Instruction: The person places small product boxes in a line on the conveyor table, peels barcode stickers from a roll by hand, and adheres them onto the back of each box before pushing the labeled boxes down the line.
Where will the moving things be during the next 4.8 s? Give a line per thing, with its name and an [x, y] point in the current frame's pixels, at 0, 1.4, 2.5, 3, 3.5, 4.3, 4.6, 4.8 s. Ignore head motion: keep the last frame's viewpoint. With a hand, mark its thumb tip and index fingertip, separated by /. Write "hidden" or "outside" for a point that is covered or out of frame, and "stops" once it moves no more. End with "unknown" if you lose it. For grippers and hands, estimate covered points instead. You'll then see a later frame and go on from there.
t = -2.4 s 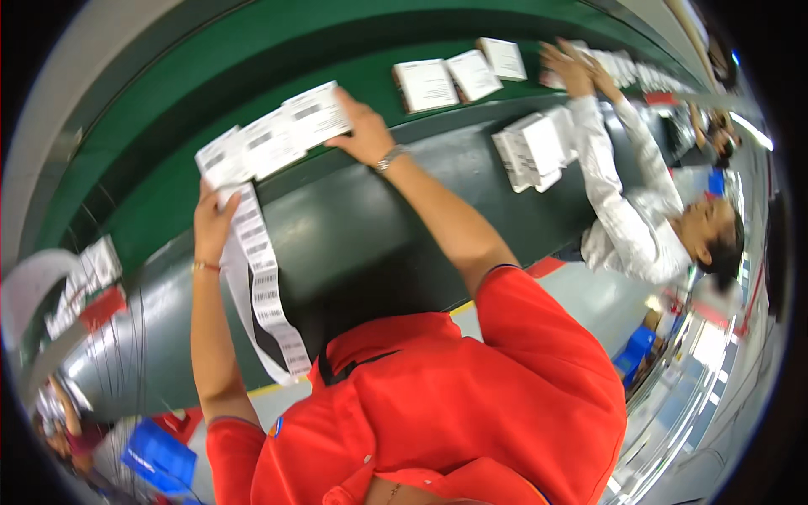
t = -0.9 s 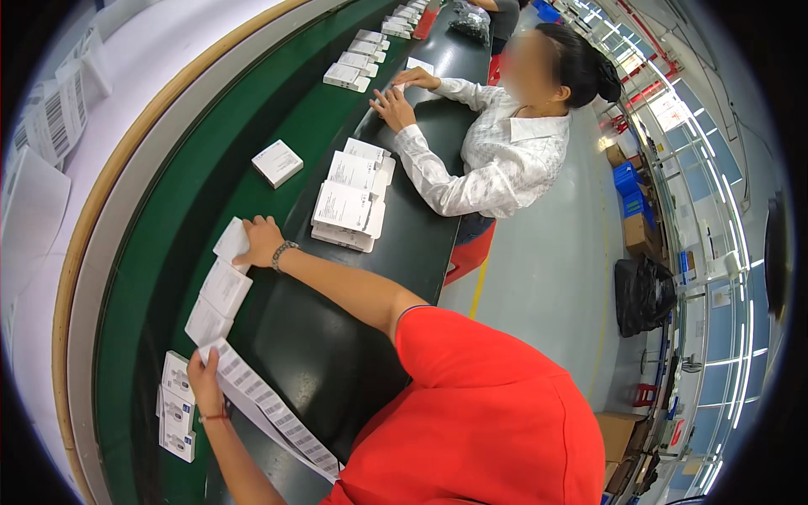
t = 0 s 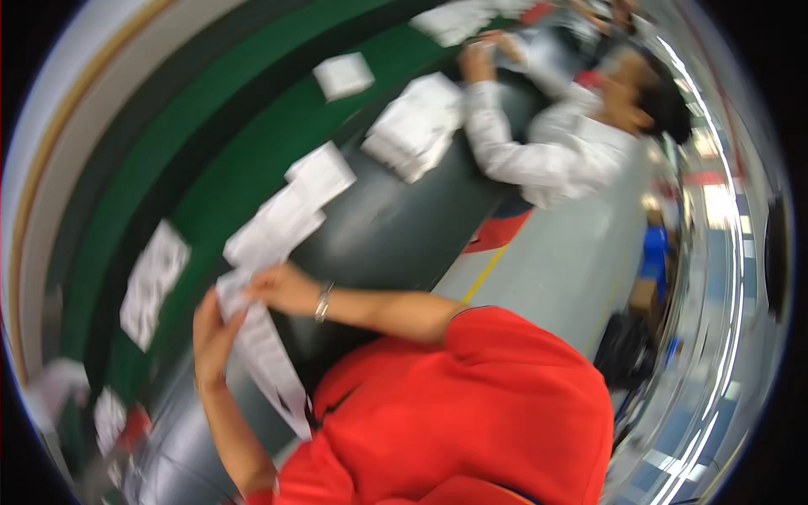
strip of barcode stickers: [265, 353] [279, 330] [291, 292] [309, 288] [316, 286] [253, 334] [215, 327] [212, 333]
small white product box: [252, 246] [252, 246] [252, 246] [252, 246] [252, 246] [211, 246] [170, 238] [162, 252]
small white product box: [289, 216] [289, 216] [289, 216] [289, 216] [289, 216] [241, 217] [181, 201] [176, 221]
small white product box: [321, 174] [321, 174] [321, 174] [321, 174] [321, 174] [272, 182] [212, 169] [212, 192]
left hand: [243, 308]/[237, 285] [271, 261]/[269, 261] [286, 220]/[281, 237] [323, 215]/[308, 226] [331, 208]/[320, 214] [213, 279]/[216, 274] [145, 248]/[156, 246] [140, 246]/[149, 249]
right hand: [246, 291]/[257, 295] [274, 244]/[279, 250] [298, 222]/[298, 222] [333, 153]/[339, 151] [326, 160]/[334, 157] [288, 188]/[278, 159] [193, 158]/[203, 146] [192, 171]/[205, 162]

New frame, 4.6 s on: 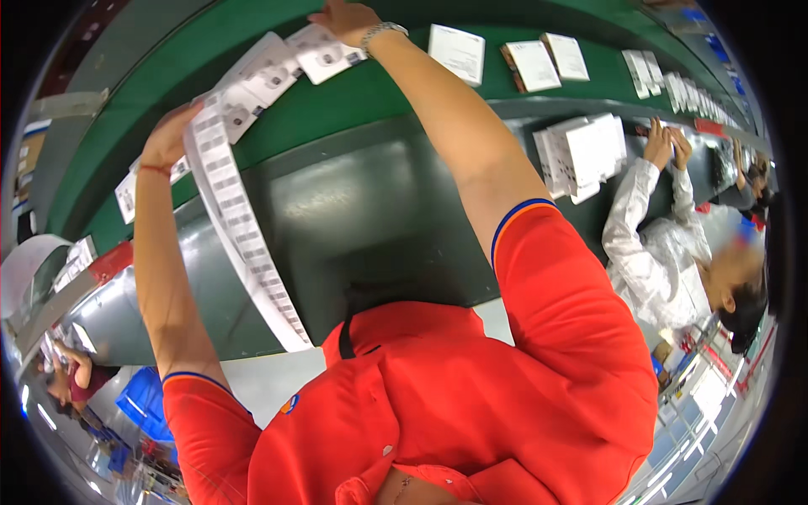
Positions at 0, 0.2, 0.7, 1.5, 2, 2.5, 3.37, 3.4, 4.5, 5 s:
strip of barcode stickers: [240, 227] [233, 226] [288, 203] [336, 237] [326, 281] [325, 277] [324, 253] [327, 252] [349, 256] [376, 228]
small white product box: [232, 111] [215, 120] [156, 168] stops
small white product box: [268, 71] [250, 89] [181, 148] stops
small white product box: [326, 50] [309, 74] [292, 87] [234, 140] stops
small white product box: [456, 54] [456, 54] [456, 54] [393, 156] [372, 151] stops
small white product box: [532, 66] [532, 66] [532, 66] [456, 155] [432, 147] stops
small white product box: [566, 57] [566, 57] [565, 61] [493, 127] [480, 136] stops
left hand: [197, 105]/[212, 107] [194, 97]/[204, 105] [306, 91]/[306, 87] [348, 173]/[357, 167] [327, 227]/[333, 203] [357, 210]/[334, 213] [354, 177]/[343, 185] [356, 180]/[346, 188] [403, 187]/[392, 180] [427, 169]/[412, 170]
right hand: [309, 27]/[327, 20] [299, 41]/[320, 37] [488, 39]/[527, 6] [435, 154]/[487, 118] [339, 205]/[345, 213] [394, 148]/[402, 149] [372, 175]/[374, 173] [373, 177]/[375, 176] [445, 135]/[454, 132] [437, 155]/[435, 157]

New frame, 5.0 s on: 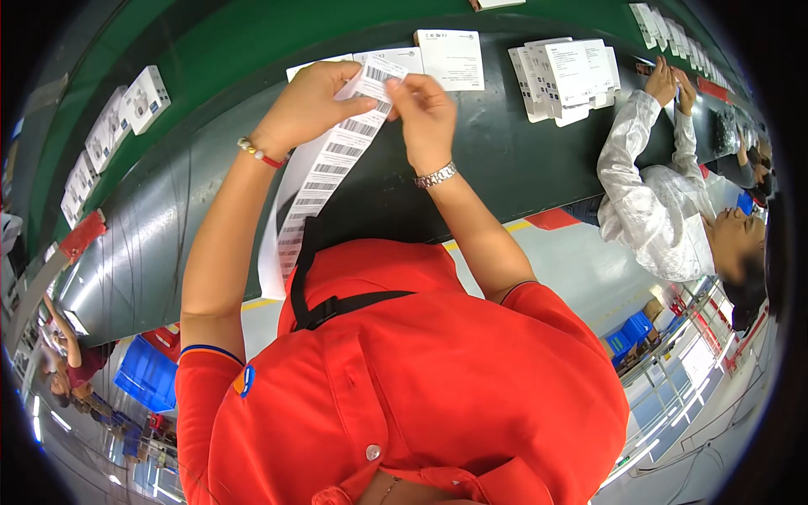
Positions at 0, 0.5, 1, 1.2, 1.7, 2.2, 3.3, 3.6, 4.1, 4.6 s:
strip of barcode stickers: [326, 170] [337, 189] [325, 204] [317, 218] [300, 215] [201, 191] [324, 145] [304, 189] [303, 211] [308, 219]
small white product box: [316, 71] [316, 71] [316, 71] [316, 71] [314, 99] [180, 71] [153, 100] stops
small white product box: [396, 63] [396, 63] [396, 63] [396, 63] [379, 91] [215, 40] [179, 68] stops
small white product box: [449, 59] [449, 59] [449, 59] [449, 59] [439, 76] [262, 12] [222, 35] stops
small white product box: outside outside outside outside outside outside [348, 12] [333, 91] [354, 78] [354, 78]
small white product box: outside outside outside outside outside outside outside [410, 79] [415, 69] [415, 69]
small white product box: hidden hidden hidden hidden outside outside outside [456, 77] [471, 81] [471, 81]
left hand: [381, 98]/[366, 101] [415, 108]/[399, 103] [416, 98]/[405, 95] [414, 110]/[406, 101] [316, 158]/[316, 147] [150, 96]/[160, 88] [326, 27]/[339, 21] [309, 114]/[319, 102] [305, 148]/[305, 139] [313, 150]/[309, 147]
right hand: [396, 82]/[394, 86] [462, 46]/[468, 49] [460, 46]/[483, 38] [459, 45]/[474, 31] [446, 114]/[462, 64] outside outside [430, 85]/[472, 71] [320, 144]/[334, 146] [342, 142]/[358, 114]

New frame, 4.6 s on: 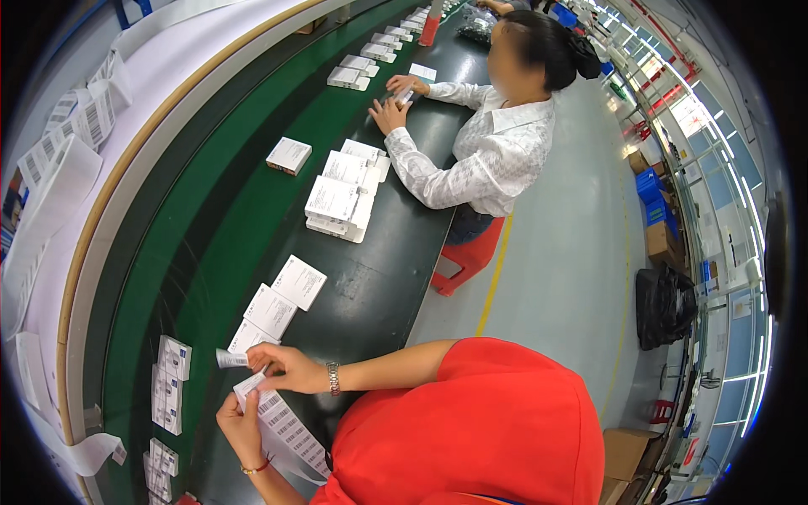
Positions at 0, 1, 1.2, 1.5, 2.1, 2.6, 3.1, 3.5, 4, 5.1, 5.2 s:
strip of barcode stickers: [288, 429] [294, 424] [299, 427] [295, 416] [304, 407] [283, 380] [308, 386] [315, 397] [302, 405] [281, 348] [281, 342]
small white product box: [251, 342] [251, 342] [251, 342] [251, 342] [251, 342] [251, 342] [251, 342] [251, 342] [251, 337] [187, 356] [187, 356]
small white product box: [270, 311] [270, 311] [270, 311] [270, 311] [270, 311] [270, 311] [270, 311] [270, 311] [268, 304] [197, 335] [197, 335]
small white product box: [298, 282] [298, 282] [298, 282] [298, 282] [298, 282] [298, 282] [298, 282] [298, 282] [289, 273] [210, 310] [210, 310]
small white product box: [289, 155] [289, 155] [289, 155] [289, 155] [289, 155] [289, 155] [289, 155] [289, 155] [289, 155] [250, 241] [238, 254]
small white product box: hidden hidden hidden hidden hidden [268, 189] [268, 189] [268, 189] [268, 189] [261, 207] [251, 222]
left hand: [255, 393]/[254, 393] [272, 371]/[267, 381] [275, 368]/[270, 373] [272, 365]/[267, 371] [288, 337]/[283, 341] [268, 323]/[270, 332] [310, 313]/[303, 318] [313, 310]/[305, 313] [278, 367]/[276, 364] [251, 271]/[255, 270] [250, 268]/[253, 266]
right hand: [260, 379]/[253, 360] [253, 332]/[253, 317] [254, 333]/[251, 314] [260, 303]/[262, 288] [269, 295]/[277, 285] [277, 321]/[280, 324] [304, 260]/[309, 256] [303, 262]/[309, 252] [319, 283]/[295, 244] [266, 208]/[276, 189] [261, 227]/[270, 206]

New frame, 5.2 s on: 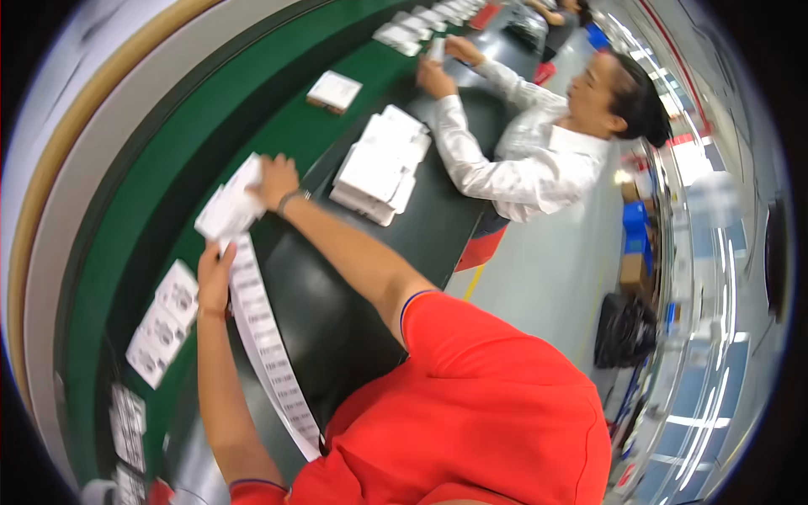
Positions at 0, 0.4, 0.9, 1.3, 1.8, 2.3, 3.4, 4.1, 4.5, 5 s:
strip of barcode stickers: [265, 341] [286, 366] [291, 376] [288, 379] [293, 378] [296, 395] [318, 351] [307, 344] [240, 358] [271, 334]
small white product box: [222, 217] [280, 277] [284, 271] [284, 271] [284, 271] [284, 271] [284, 271] [270, 261] [189, 273] [188, 287]
small white product box: [249, 184] [314, 245] [321, 243] [321, 243] [321, 243] [321, 243] [321, 243] [302, 230] [210, 241] [208, 255]
small white product box: [335, 91] [335, 91] [335, 91] [335, 91] [335, 91] [335, 91] [335, 91] [335, 91] [335, 91] [309, 93]
small white product box: hidden hidden hidden hidden hidden [314, 111] [314, 111] [314, 111] [314, 111] [299, 90]
left hand: [236, 242]/[241, 237] [272, 309]/[270, 296] [275, 330]/[276, 326] [264, 324]/[265, 324] [286, 333]/[276, 331] [296, 313]/[284, 323] [331, 270]/[320, 271] [291, 289]/[282, 280] [189, 279]/[185, 285] [249, 275]/[241, 268]
right hand: [256, 183]/[273, 159] [299, 263]/[315, 226] [275, 322]/[285, 325] [280, 319]/[274, 289] [295, 294]/[296, 272] [286, 252]/[288, 228] [323, 216]/[330, 212] [326, 237]/[316, 197] [210, 222]/[221, 202] [300, 114]/[326, 82]

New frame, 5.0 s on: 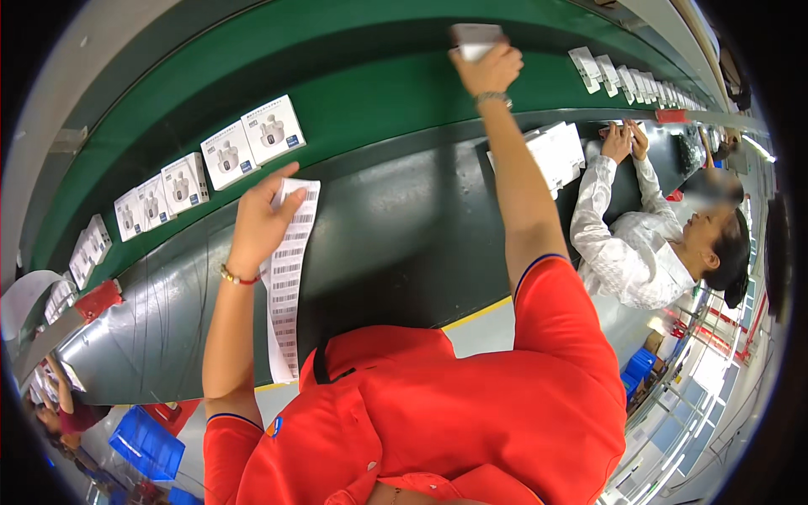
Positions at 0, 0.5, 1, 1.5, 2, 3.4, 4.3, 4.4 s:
strip of barcode stickers: [287, 271] [317, 314] [324, 315] [321, 318] [319, 315] [347, 299] [326, 315] [327, 302]
small white product box: [476, 44] [385, 163] [352, 200] [356, 195] [356, 195] [356, 195] [359, 195] [365, 194]
small white product box: [480, 33] [399, 152] [403, 200] [410, 196] [410, 196] [410, 196] [416, 191] [422, 190]
left hand: [301, 193]/[295, 179] [346, 254]/[348, 243] [351, 239]/[346, 237] [349, 251]/[342, 254] [348, 241]/[330, 246] [397, 234]/[381, 232] [352, 233]/[344, 234] [347, 235]/[340, 227]
right hand: [454, 57]/[501, 46] [388, 185]/[419, 124] [382, 212]/[411, 175] [356, 238]/[356, 241] [359, 180]/[368, 180] [406, 177]/[416, 174] [432, 201]/[448, 159] [428, 206]/[444, 162]

